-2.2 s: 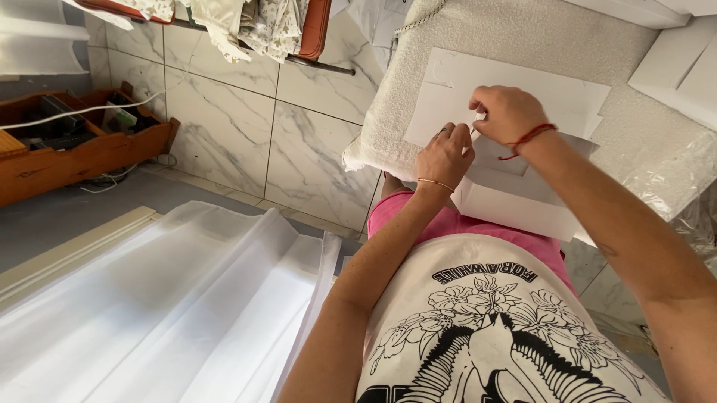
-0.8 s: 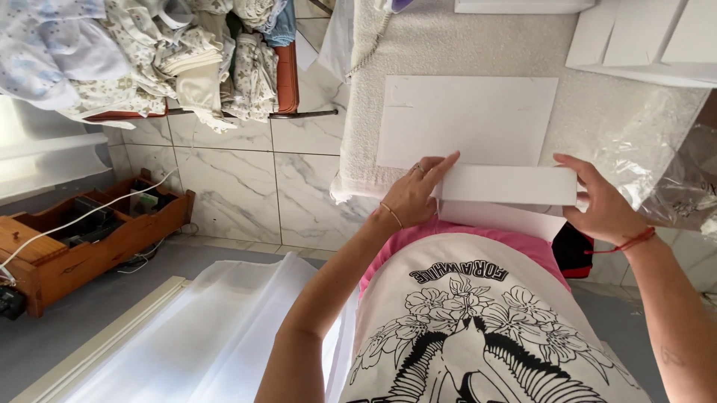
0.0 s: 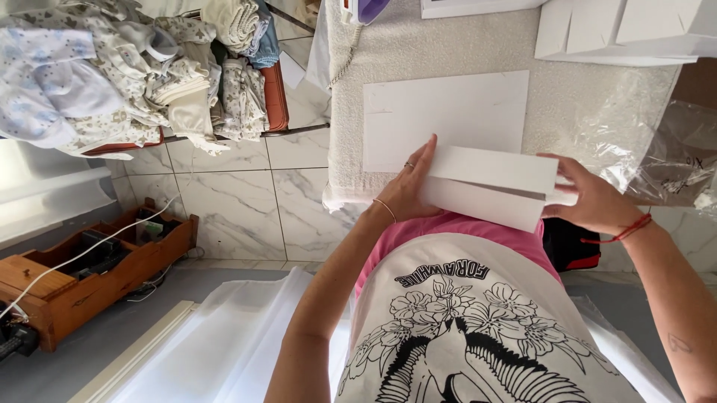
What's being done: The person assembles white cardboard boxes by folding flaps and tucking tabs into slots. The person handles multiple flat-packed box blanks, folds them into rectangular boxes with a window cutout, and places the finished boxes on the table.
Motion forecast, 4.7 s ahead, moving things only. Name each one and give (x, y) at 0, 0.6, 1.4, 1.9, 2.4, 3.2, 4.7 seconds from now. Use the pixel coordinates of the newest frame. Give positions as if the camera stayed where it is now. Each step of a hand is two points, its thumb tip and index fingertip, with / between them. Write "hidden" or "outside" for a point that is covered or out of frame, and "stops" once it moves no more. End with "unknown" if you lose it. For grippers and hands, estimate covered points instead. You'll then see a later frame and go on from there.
white cardboard window box: (488, 185) (469, 198) (455, 196) (473, 142) (482, 48) (497, 11) hidden
white cardboard window box blank: (446, 118) (446, 118) (446, 118) (446, 118) (446, 118) (446, 118) (434, 137)
white cardboard window box: hidden hidden hidden hidden hidden outside (493, 27)
left hand: (440, 213)/(435, 138) (432, 226)/(424, 150) (420, 212)/(390, 163) (399, 184)/(408, 176) (425, 131)/(415, 82) outside (368, 173)/(355, 154)
right hand: (540, 216)/(540, 156) (521, 229)/(528, 160) (515, 222)/(521, 172) (545, 179)/(562, 127) (521, 56)/(545, 76) outside (498, 169)/(511, 157)

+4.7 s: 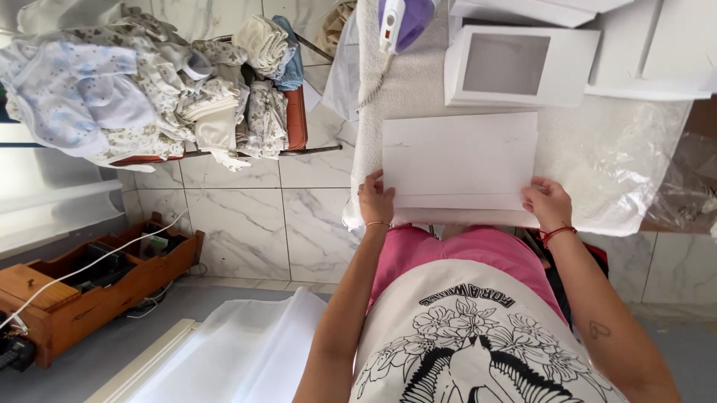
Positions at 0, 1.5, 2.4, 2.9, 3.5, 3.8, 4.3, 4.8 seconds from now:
white cardboard window box blank: (459, 160) (384, 161) (390, 171) (393, 161) (395, 164) (395, 165) (393, 165) (387, 158)
left hand: (393, 193)/(381, 174) (407, 225)/(371, 205) (391, 253)/(355, 244) (382, 249)/(372, 247) (396, 240)/(394, 224) (415, 236)/(415, 219) (403, 240)/(413, 218) (379, 215)/(380, 201)
right hand: (524, 192)/(536, 182) (428, 187)/(427, 155) (464, 196)/(472, 186) (465, 200)/(477, 183) (460, 213)/(447, 202) (462, 207)/(447, 199) (464, 201)/(448, 200) (437, 171)/(428, 165)

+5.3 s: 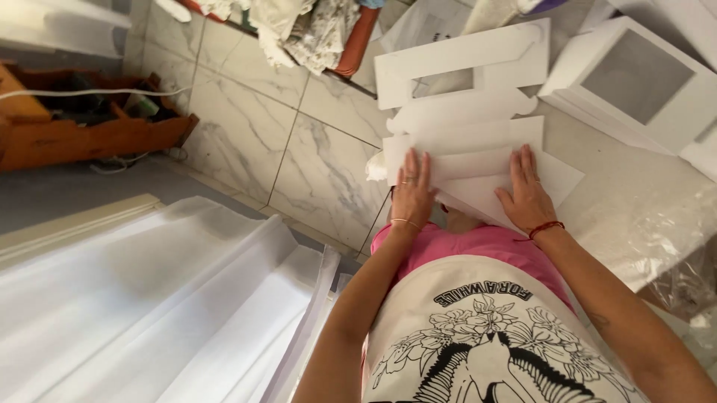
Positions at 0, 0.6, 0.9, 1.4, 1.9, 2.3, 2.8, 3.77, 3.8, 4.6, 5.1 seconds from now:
white cardboard window box blank: (465, 121) (466, 118) (456, 128) (456, 134) (461, 131) (466, 122) (456, 126) (460, 124) (460, 125) (445, 142) (442, 153)
left hand: (436, 189)/(424, 154) (540, 155)/(515, 150) (545, 168)/(523, 153) (512, 168)/(511, 159) (516, 175)/(517, 164) (457, 161)/(490, 144) (416, 180)/(415, 174) (438, 172)/(436, 172) (438, 172)/(436, 172) (416, 201)/(420, 190) (390, 176)/(380, 154)
right hand: (500, 185)/(513, 152) (514, 183)/(520, 176) (524, 196)/(527, 197) (528, 183)/(532, 182) (523, 170)/(527, 174) (530, 161)/(548, 151) (428, 201)/(435, 203) (433, 194)/(437, 199) (433, 195)/(437, 200) (459, 180)/(479, 173) (493, 140)/(503, 134)

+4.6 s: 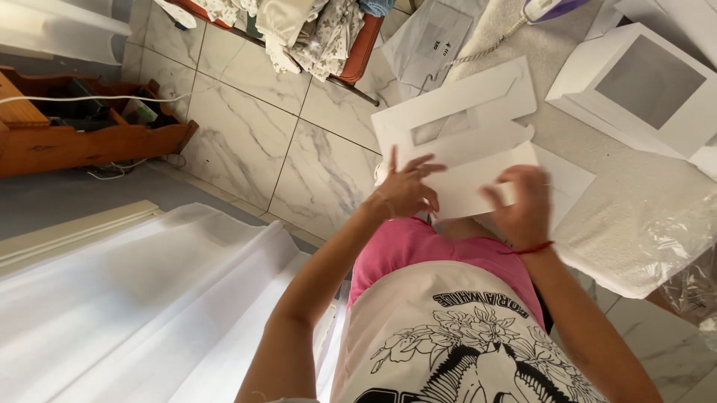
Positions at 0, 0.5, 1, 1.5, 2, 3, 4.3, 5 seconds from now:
white cardboard window box blank: (465, 151) (457, 162) (468, 161) (473, 166) (466, 169) (474, 172) (474, 175) (493, 152)
left hand: (435, 211)/(439, 199) (405, 185)/(394, 163) (459, 178)/(441, 169) (456, 127)/(452, 113) (456, 96)/(454, 95) (461, 171)/(440, 161) (427, 108)/(410, 103) (434, 105)/(425, 80)
right hand: (481, 189)/(502, 183) (509, 149)/(519, 144) (493, 166)/(498, 158) (524, 137)/(545, 132) (478, 161)/(490, 151) (482, 154)/(492, 110) (515, 117)/(524, 95) (562, 135)/(558, 122)

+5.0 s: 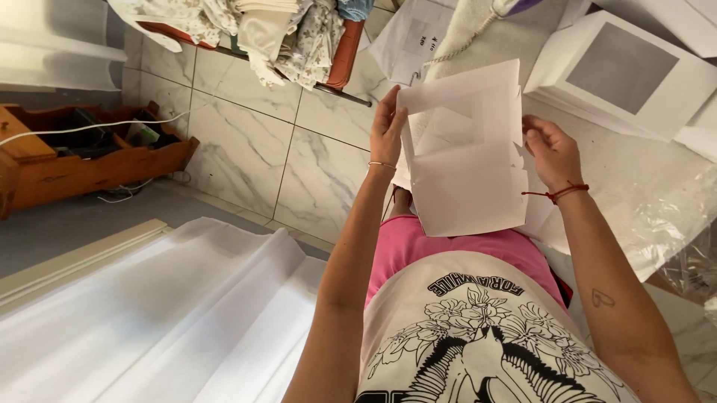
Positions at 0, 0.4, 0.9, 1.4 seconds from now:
left hand: (404, 110)/(392, 87) (492, 155)/(494, 148) (511, 198)/(498, 194) (504, 202)/(497, 202)
right hand: (530, 130)/(526, 116) (532, 157)/(525, 153) (522, 161)/(520, 172) (509, 177)/(516, 175)

